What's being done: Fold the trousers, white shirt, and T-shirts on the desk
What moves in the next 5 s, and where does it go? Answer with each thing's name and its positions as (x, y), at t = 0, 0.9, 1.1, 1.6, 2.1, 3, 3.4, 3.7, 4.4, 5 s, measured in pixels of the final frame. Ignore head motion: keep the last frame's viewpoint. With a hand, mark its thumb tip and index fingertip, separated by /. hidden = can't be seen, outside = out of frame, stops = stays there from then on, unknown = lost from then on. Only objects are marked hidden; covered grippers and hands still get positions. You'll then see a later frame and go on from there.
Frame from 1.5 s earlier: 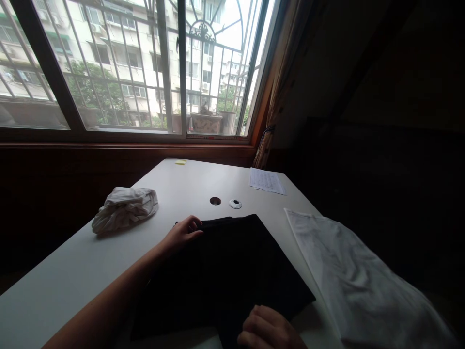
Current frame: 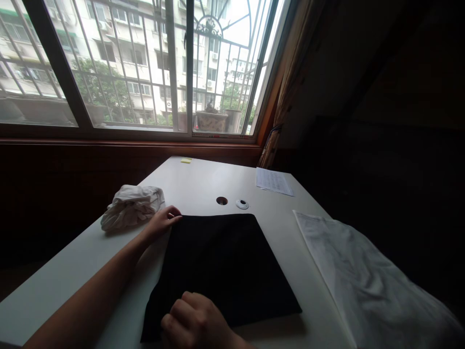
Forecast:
black trousers: (222, 271) (221, 268) (222, 257) stops
left hand: (184, 217)/(181, 217) (193, 227)/(199, 216) (197, 233)/(201, 218) (196, 232)/(197, 216) (179, 220)/(181, 215) (187, 224)/(191, 220) (187, 225)/(190, 221) (189, 225)/(189, 224) stops

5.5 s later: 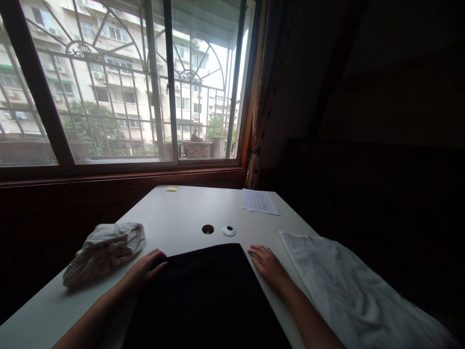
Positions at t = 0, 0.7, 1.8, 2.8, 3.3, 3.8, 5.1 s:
black trousers: (208, 300) (207, 301) (209, 299) (223, 303) (225, 303) (227, 303) (231, 291)
left hand: (168, 263)/(168, 264) (168, 263)/(166, 265) (172, 277)/(173, 276) (176, 272)/(179, 269) (182, 288)/(195, 276) (181, 281)/(193, 275) (205, 272)/(197, 243)
right hand: (254, 258)/(247, 252) (251, 278)/(259, 285) (264, 265)/(273, 269) (252, 257)/(254, 248) (254, 257)/(255, 240) (254, 269)/(259, 273) (275, 317)/(271, 290)

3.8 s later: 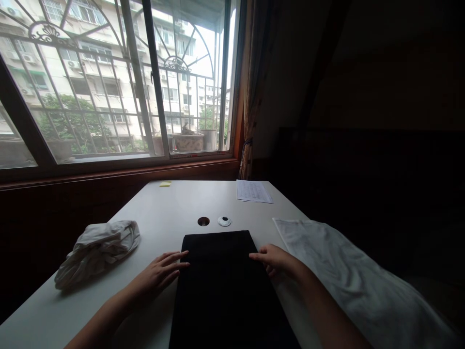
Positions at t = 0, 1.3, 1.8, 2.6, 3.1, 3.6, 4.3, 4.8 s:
black trousers: (224, 289) (227, 279) (277, 265) (349, 266) (356, 271) (344, 275) stops
white T-shirt: (98, 252) (98, 252) (98, 252) (98, 252) (98, 252) (98, 252) (98, 252) (120, 251)
left hand: (179, 273)/(191, 266) (201, 262)/(192, 236) (242, 245)/(229, 219) (311, 252)/(283, 234) (346, 292)/(326, 254) (323, 323)/(331, 308) (216, 252)/(221, 254) unknown
right hand: (250, 255)/(254, 259) (270, 296)/(266, 273) (325, 265)/(317, 246) (391, 270)/(390, 265) (413, 283)/(400, 270) (415, 298)/(420, 290) (283, 247)/(284, 232) (282, 249)/(285, 233)

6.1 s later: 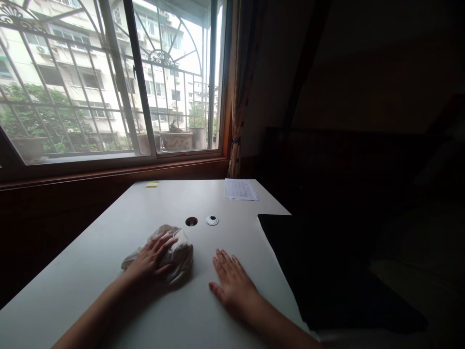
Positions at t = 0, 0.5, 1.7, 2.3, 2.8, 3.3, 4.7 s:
white T-shirt: (164, 257) (187, 258) (169, 282) (184, 274) (191, 267) (188, 269) (183, 268)
left hand: (170, 263)/(176, 240) (195, 276)/(191, 242) (164, 245)/(166, 240) (156, 246)/(164, 240) (123, 238)/(130, 232) (163, 257)/(172, 253) (172, 287)/(178, 291)
right hand: (210, 283)/(212, 258) (215, 274)/(212, 246) (230, 255)/(230, 245) (240, 238)/(242, 239) (260, 228)/(263, 228) (239, 244)/(237, 244) (221, 282)/(216, 270)

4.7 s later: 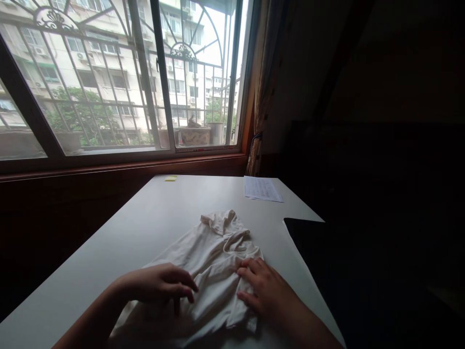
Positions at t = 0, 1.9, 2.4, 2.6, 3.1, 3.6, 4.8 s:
white T-shirt: (207, 276) (205, 291) (207, 294) (210, 294) (211, 290) (216, 286) (218, 281)
left hand: (192, 290)/(197, 294) (147, 246)/(154, 242) (124, 243)/(122, 246) (121, 239)/(121, 241) (162, 245)/(164, 241) (134, 229)/(136, 224) (181, 225)/(180, 228)
right hand: (242, 290)/(237, 275) (277, 258)/(270, 257) (289, 259)/(283, 256) (289, 257)/(285, 257) (261, 261)/(255, 256) (273, 260)/(264, 247) (251, 234)/(254, 235)

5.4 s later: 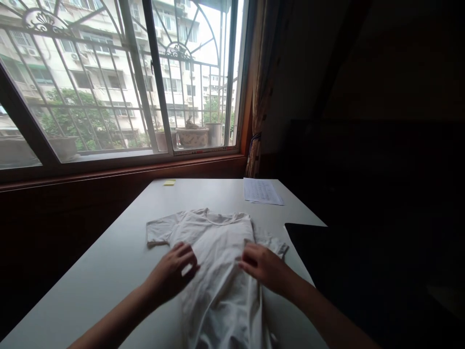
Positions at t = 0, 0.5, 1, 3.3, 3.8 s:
white T-shirt: (218, 271) (217, 270) (227, 278) (212, 299) (212, 299)
left hand: (197, 265)/(194, 270) (225, 345)/(225, 339) (171, 277)/(177, 276) unknown
right hand: (242, 264)/(246, 267) outside (313, 291)/(315, 297) unknown

